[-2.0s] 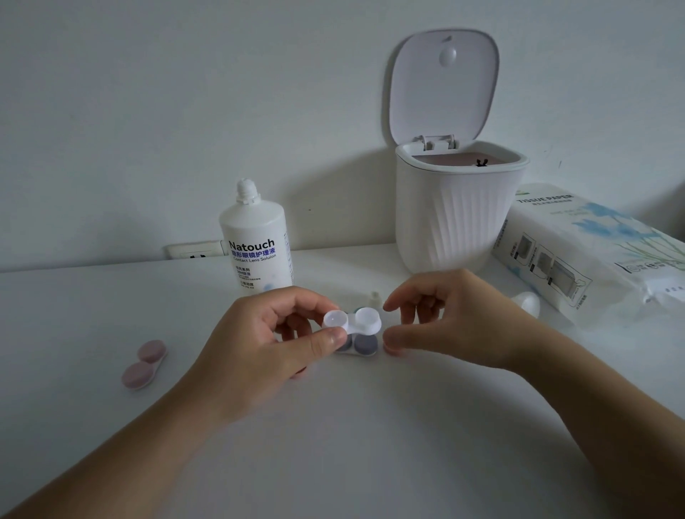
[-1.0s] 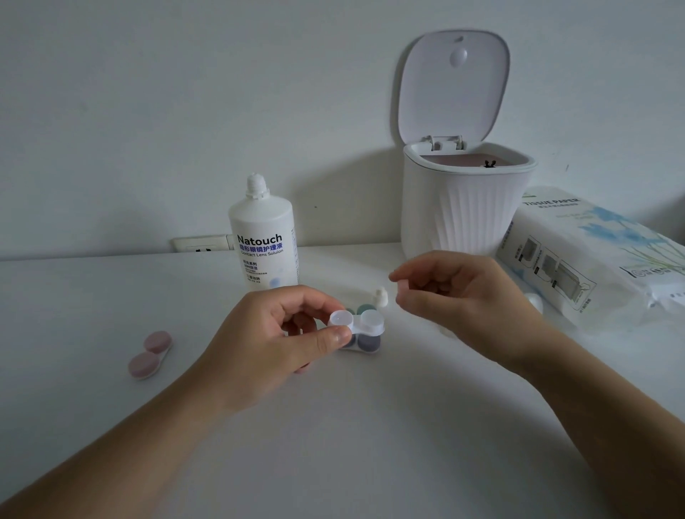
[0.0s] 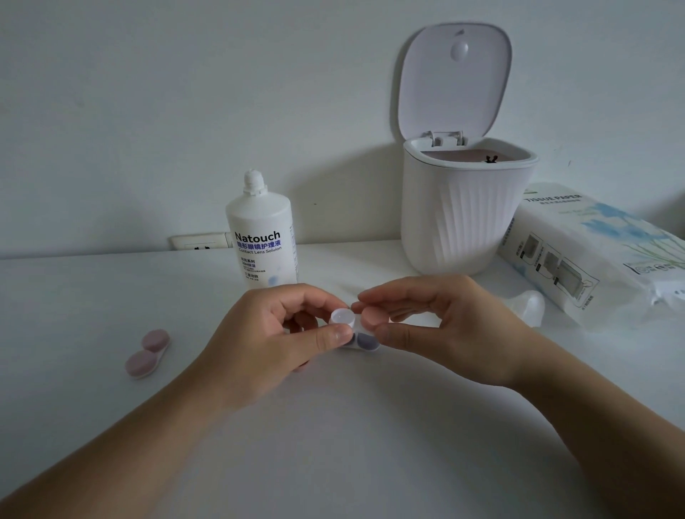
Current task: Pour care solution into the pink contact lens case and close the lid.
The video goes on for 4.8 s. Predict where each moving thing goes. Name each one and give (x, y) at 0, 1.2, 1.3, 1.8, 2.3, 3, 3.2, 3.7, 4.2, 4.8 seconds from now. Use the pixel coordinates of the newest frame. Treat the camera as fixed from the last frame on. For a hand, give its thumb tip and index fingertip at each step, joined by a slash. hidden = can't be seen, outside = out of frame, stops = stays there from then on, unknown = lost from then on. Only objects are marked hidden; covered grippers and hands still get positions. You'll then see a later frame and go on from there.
left hand: (345, 330)/(346, 314) (346, 324)/(346, 308) (347, 324)/(346, 311) (348, 326)/(347, 310) (345, 324)/(344, 310) (347, 323)/(345, 309) (348, 326)/(347, 309) (346, 328)/(346, 309) (348, 330)/(347, 310) (332, 370)/(323, 320)
right hand: (376, 331)/(362, 301) (367, 320)/(360, 287) (369, 317)/(364, 301) (363, 339)/(372, 307) (369, 324)/(364, 293) (366, 331)/(358, 293) (367, 330)/(366, 314) (358, 338)/(365, 320) (362, 332)/(357, 310) (369, 325)/(364, 306)

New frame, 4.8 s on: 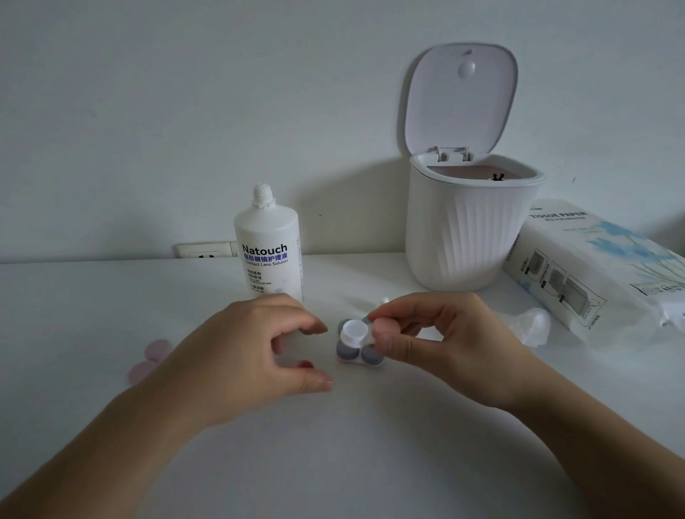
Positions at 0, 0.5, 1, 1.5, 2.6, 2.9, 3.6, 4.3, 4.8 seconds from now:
salmon pink lens case cap: (305, 366) (306, 363) (323, 322) (352, 330) stops
left hand: (336, 386)/(328, 334) (321, 369)/(329, 347) (333, 329)/(322, 313) (360, 342)/(347, 320) (356, 345)/(341, 324) (360, 355)/(350, 319) (355, 338)/(359, 313) (362, 355)/(348, 330) (360, 349)/(343, 332)
right hand: (375, 341)/(370, 322) (375, 344)/(372, 330) (376, 341)/(371, 329) (367, 348)/(364, 337) (368, 346)/(366, 328) stops

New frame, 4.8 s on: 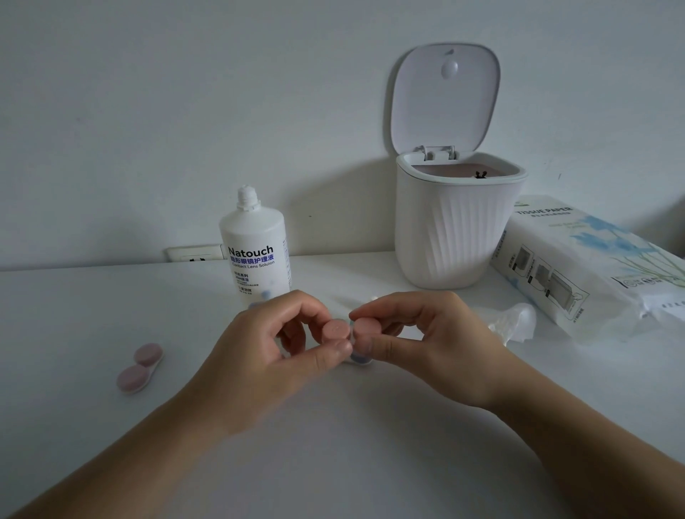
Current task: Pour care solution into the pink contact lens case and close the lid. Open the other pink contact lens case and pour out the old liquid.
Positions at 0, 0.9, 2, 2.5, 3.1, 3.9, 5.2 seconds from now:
white contact lens case base: (351, 334) (351, 349) (350, 377) (343, 373) stops
salmon pink lens case cap: (366, 327) (367, 345) (364, 373) (357, 368) stops
salmon pink lens case cap: (336, 331) (334, 345) (335, 372) (330, 368) stops
white contact lens case base: (143, 371) (143, 371) (143, 371) (143, 371) (170, 376) (208, 383) (335, 428)
light pink lens case cap: (148, 354) (148, 354) (148, 354) (148, 354) (178, 359) (221, 366) (351, 420)
light pink lens case cap: (132, 378) (132, 378) (132, 378) (132, 378) (156, 380) (189, 383) (320, 422)
left hand: (345, 348)/(330, 331) (344, 367)/(339, 346) (343, 390)/(338, 371) (336, 385)/(323, 365) (172, 341)/(155, 326) (204, 389)/(202, 382) (326, 437)/(336, 411)
right hand: (355, 343)/(351, 323) (356, 364)/(348, 343) (363, 385)/(361, 374) (355, 372)/(362, 356) (374, 332)/(395, 353) (378, 333)/(395, 356) (346, 444)/(361, 406)

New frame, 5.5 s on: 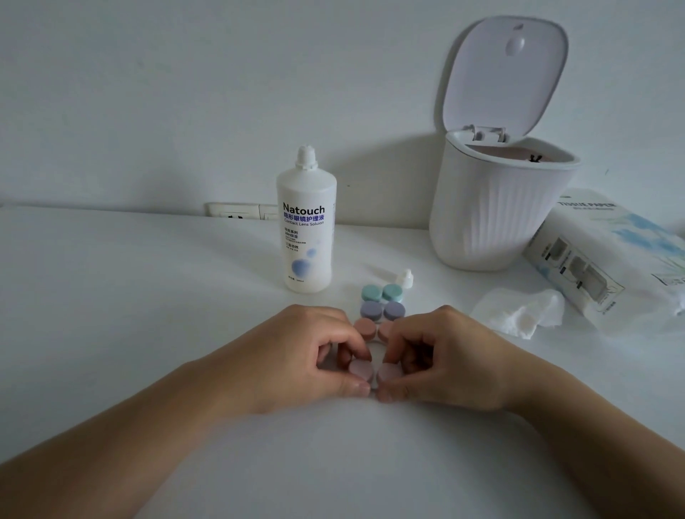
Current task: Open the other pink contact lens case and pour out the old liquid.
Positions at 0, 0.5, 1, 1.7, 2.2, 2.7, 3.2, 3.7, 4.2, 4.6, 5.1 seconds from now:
light pink lens case cap: (390, 372) (389, 376) (391, 369) (391, 367) (392, 368) (393, 368) (399, 354) (425, 310) stops
right hand: (376, 394)/(397, 370) (382, 394)/(392, 377) (384, 378)/(389, 368) (379, 375)/(385, 360) (392, 381)/(375, 365) (381, 390)/(374, 359) (396, 361)/(370, 346) (419, 316)/(422, 299) (407, 347)/(402, 328) (393, 386)/(386, 364) (388, 385)/(389, 366)

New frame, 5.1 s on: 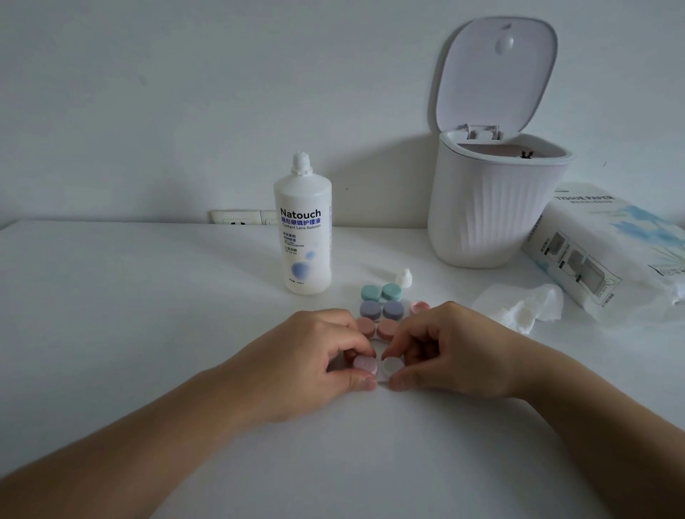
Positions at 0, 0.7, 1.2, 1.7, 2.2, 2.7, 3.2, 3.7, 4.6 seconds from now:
light pink lens case cap: (365, 364) (368, 365) (368, 367) (368, 366) (368, 367) (368, 367) (368, 367) (369, 367) (325, 324)
left hand: (374, 381)/(373, 368) (389, 396)/(378, 348) (382, 387)/(383, 347) (374, 386)/(383, 341) (370, 382)/(387, 343) (365, 382)/(384, 350) (368, 381)/(383, 349) (373, 385)/(386, 342) (340, 338)/(327, 317)

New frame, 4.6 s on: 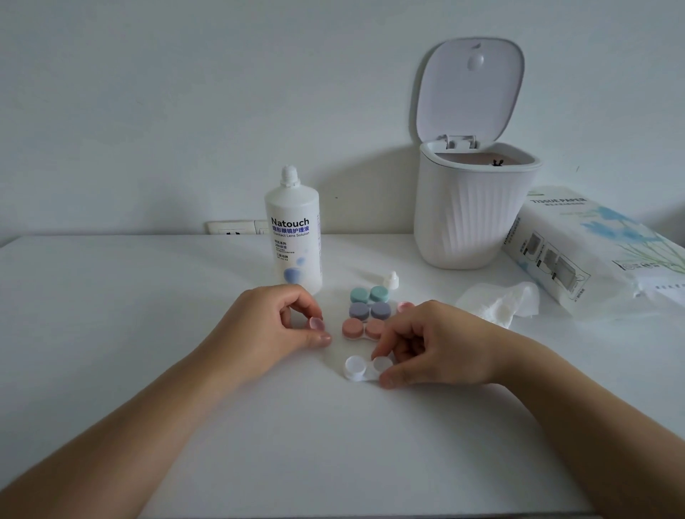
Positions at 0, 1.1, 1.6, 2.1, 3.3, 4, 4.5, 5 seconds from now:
white contact lens case base: (368, 369) (368, 368) (369, 368) (369, 362) (460, 144) (454, 149) (459, 147) (461, 154)
crumpled white tissue: (499, 303) (499, 303) (499, 303) (497, 301) (549, 275) (561, 270) (574, 270) (572, 270)
left hand: (330, 338)/(318, 319) (362, 381)/(361, 357) (362, 382)/(363, 356) (360, 374)/(361, 354) (450, 153)/(441, 153) (453, 145)/(462, 142) (463, 143)/(479, 143) (470, 149)/(478, 148)
right hand: (379, 379)/(374, 358) (380, 382)/(375, 360) (474, 286)/(458, 277) (479, 292)/(484, 300) (505, 258)/(495, 274) (499, 261)/(493, 277) (507, 260)/(492, 279) (504, 260)/(490, 276)

